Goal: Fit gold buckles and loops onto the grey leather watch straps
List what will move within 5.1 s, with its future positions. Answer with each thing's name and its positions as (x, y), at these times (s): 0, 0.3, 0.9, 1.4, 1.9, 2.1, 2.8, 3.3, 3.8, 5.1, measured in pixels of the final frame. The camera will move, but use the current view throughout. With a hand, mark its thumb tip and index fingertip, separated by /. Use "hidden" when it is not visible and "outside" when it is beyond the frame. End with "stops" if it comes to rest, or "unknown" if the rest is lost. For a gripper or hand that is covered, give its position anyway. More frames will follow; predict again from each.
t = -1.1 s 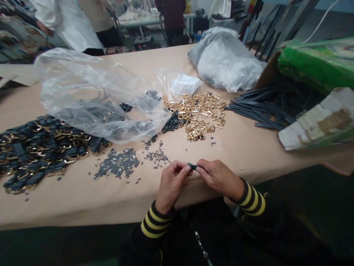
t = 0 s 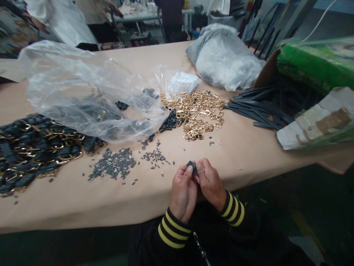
grey leather strap: (193, 168) (190, 164) (216, 158) (217, 155) (204, 155) (204, 156) (202, 175) (196, 168) (193, 167) (190, 171)
gold buckle: hidden hidden (195, 132) (192, 144) (195, 164) (195, 167) (192, 167) (199, 174) (198, 170) (197, 176)
left hand: (194, 168)/(192, 167) (194, 168)/(197, 169) (195, 135)/(195, 136) (193, 144)/(191, 146) (194, 165)/(198, 162) (193, 166)/(195, 168) (192, 166)/(190, 166) (198, 169)/(195, 168) (191, 167)/(193, 168) (197, 172)/(195, 171)
right hand: (197, 164)/(195, 168) (193, 166)/(192, 169) (210, 147)/(209, 153) (205, 150)/(204, 150) (197, 162)/(198, 164) (198, 160)/(199, 162) (206, 176)/(200, 179) (202, 175)/(196, 172) (201, 172)/(198, 173) (199, 176)/(202, 173)

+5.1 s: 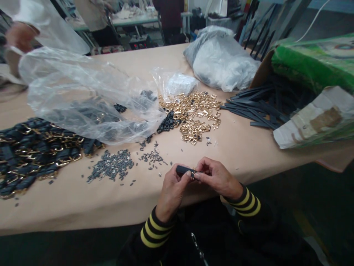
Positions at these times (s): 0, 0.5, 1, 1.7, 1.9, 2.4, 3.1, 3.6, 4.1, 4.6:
grey leather strap: (186, 171) (195, 177) (188, 168) (194, 160) (193, 157) (195, 161) (187, 150) (193, 152) (197, 153) (196, 155)
dark leather keeper loop: hidden hidden hidden (185, 162) (184, 160) (185, 162) (180, 157) (185, 157) (188, 158) (190, 160)
gold buckle: (192, 175) (192, 171) (175, 167) (169, 163) (169, 163) (169, 164) (166, 165) (171, 162) (172, 164) (175, 166)
dark leather keeper loop: hidden hidden hidden hidden hidden hidden (180, 164) (181, 170) (184, 170) (190, 164)
left hand: (193, 172)/(191, 171) (192, 175)/(192, 171) (183, 168)/(178, 171) (176, 163)/(174, 161) (176, 163)/(174, 161) (176, 162)/(174, 163) (174, 161)/(172, 161) (178, 161)/(175, 159) (179, 161)/(176, 161) (182, 164)/(180, 164)
right hand: (194, 175)/(198, 172) (194, 176)/(196, 173) (189, 162)/(188, 164) (200, 134)/(198, 134) (198, 136)/(197, 135) (193, 135)/(191, 134) (179, 168)/(183, 165) (179, 177)/(185, 174) (184, 169)/(186, 172) (189, 164)/(195, 164)

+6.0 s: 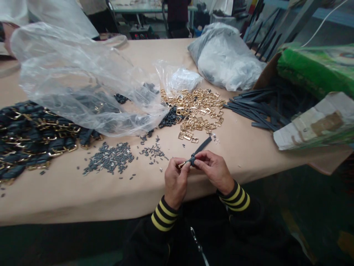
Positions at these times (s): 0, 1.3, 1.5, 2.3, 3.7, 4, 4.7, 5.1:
grey leather strap: (200, 149) (200, 152) (203, 155) (201, 170) (207, 159) (223, 142) (241, 136) (241, 136)
dark leather keeper loop: (193, 158) hidden hidden (198, 170) (205, 161) (220, 143) (229, 138) (229, 138)
gold buckle: (181, 165) (181, 170) (181, 168) (184, 170) (193, 160) (212, 144) (222, 139) (222, 139)
dark leather keeper loop: (192, 161) hidden hidden (196, 171) (202, 160) (218, 144) (227, 138) (227, 138)
grey leather strap: hidden hidden hidden hidden hidden hidden (223, 119) (194, 161)
left hand: (189, 163)/(186, 163) (195, 171)/(191, 166) (191, 168)/(189, 165) (194, 171)/(191, 172) (204, 165)/(196, 164) (190, 152)/(189, 149) (185, 150)/(184, 147) (182, 156)/(183, 164)
right hand: (194, 163)/(195, 160) (191, 167)/(189, 171) (196, 163)/(190, 158) (203, 173)/(206, 181) (208, 164)/(209, 167) (224, 143)/(226, 146) (227, 122)/(226, 121) (198, 160)/(195, 163)

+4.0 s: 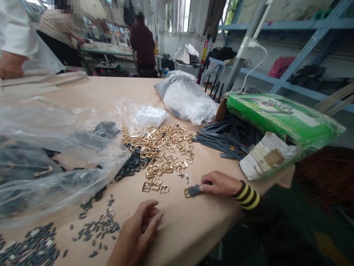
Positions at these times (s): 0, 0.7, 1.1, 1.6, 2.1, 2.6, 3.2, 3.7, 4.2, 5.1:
grey leather strap: (199, 189) (215, 179) stops
dark leather keeper loop: (196, 190) (204, 180) stops
gold buckle: (187, 193) (197, 184) stops
dark leather keeper loop: (194, 191) (202, 181) stops
grey leather strap: hidden (194, 162) (164, 237) (173, 222) (190, 260) outside (158, 241) (159, 241) (156, 245) (178, 242)
left hand: (159, 217)/(158, 209) (153, 217)/(151, 210) (146, 234)/(148, 246) (135, 255)/(130, 262) outside (147, 228)/(148, 232) (146, 245)/(142, 234) (144, 241)/(143, 229) (148, 243)/(148, 243) (139, 234)/(146, 226)
right hand: (200, 190)/(203, 191) (198, 165)/(197, 164) (169, 234)/(166, 237) (202, 200)/(204, 195) (171, 245)/(166, 253) (166, 258)/outside (163, 249)/(165, 245) (163, 251)/(162, 241) (162, 253)/(159, 256) (167, 237)/(170, 239)

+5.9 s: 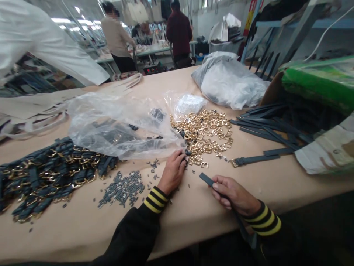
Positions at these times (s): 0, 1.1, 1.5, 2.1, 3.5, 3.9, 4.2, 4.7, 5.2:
grey leather strap: (224, 196) (210, 197) (212, 197) (202, 189) (230, 190) (234, 192) (230, 200) (230, 200) (211, 198)
bunch of dark keeper loops: (182, 151) (179, 170) (181, 166) stops
dark leather keeper loop: hidden hidden (177, 172) (191, 186) hidden hidden hidden hidden hidden
gold buckle: hidden hidden hidden hidden (195, 161) (196, 161) (212, 189) (211, 195) (210, 202)
left hand: (183, 160)/(187, 154) (174, 177)/(174, 176) (178, 176)/(179, 175) (189, 188)/(187, 189) (195, 165)/(195, 164) (195, 160)/(197, 162) (214, 193)/(222, 192) (211, 200)/(210, 193) (210, 202)/(210, 201)
right hand: (212, 185)/(212, 189) (201, 190)/(202, 197) (202, 191)/(203, 197) (205, 193)/(206, 202) (222, 178)/(222, 185) (220, 178)/(221, 181) (217, 183)/(213, 190) (212, 192)/(215, 194) (212, 199)/(211, 202)

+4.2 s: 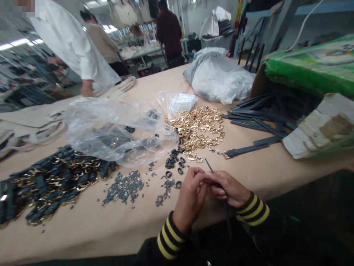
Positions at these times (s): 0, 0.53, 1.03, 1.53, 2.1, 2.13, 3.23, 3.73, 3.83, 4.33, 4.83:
grey leather strap: (221, 188) (221, 188) (205, 189) (205, 197) (205, 193) (205, 194) (199, 194) (202, 192) (202, 192) (208, 194) (208, 197)
gold buckle: (204, 180) (203, 185) (200, 191) (193, 188) (196, 190) (198, 192) (204, 197) (206, 196) (206, 195) (202, 190) (202, 192)
left hand: (206, 184)/(213, 182) (203, 189)/(202, 184) (200, 191)/(201, 190) (193, 185)/(192, 184) (197, 189)/(196, 189) (199, 191)/(197, 191) (197, 191)/(200, 191) (205, 194)/(202, 192) (205, 193)/(202, 191) (202, 196)/(202, 198) (197, 196)/(201, 194)
right hand: (208, 174)/(206, 181) (204, 183)/(208, 185) (205, 189)/(205, 192) (208, 199)/(205, 198) (210, 196)/(208, 195) (209, 197)/(207, 196) (208, 197)/(206, 198) (209, 196)/(208, 195) (209, 194)/(208, 192) (205, 192)/(207, 188) (205, 198)/(206, 193)

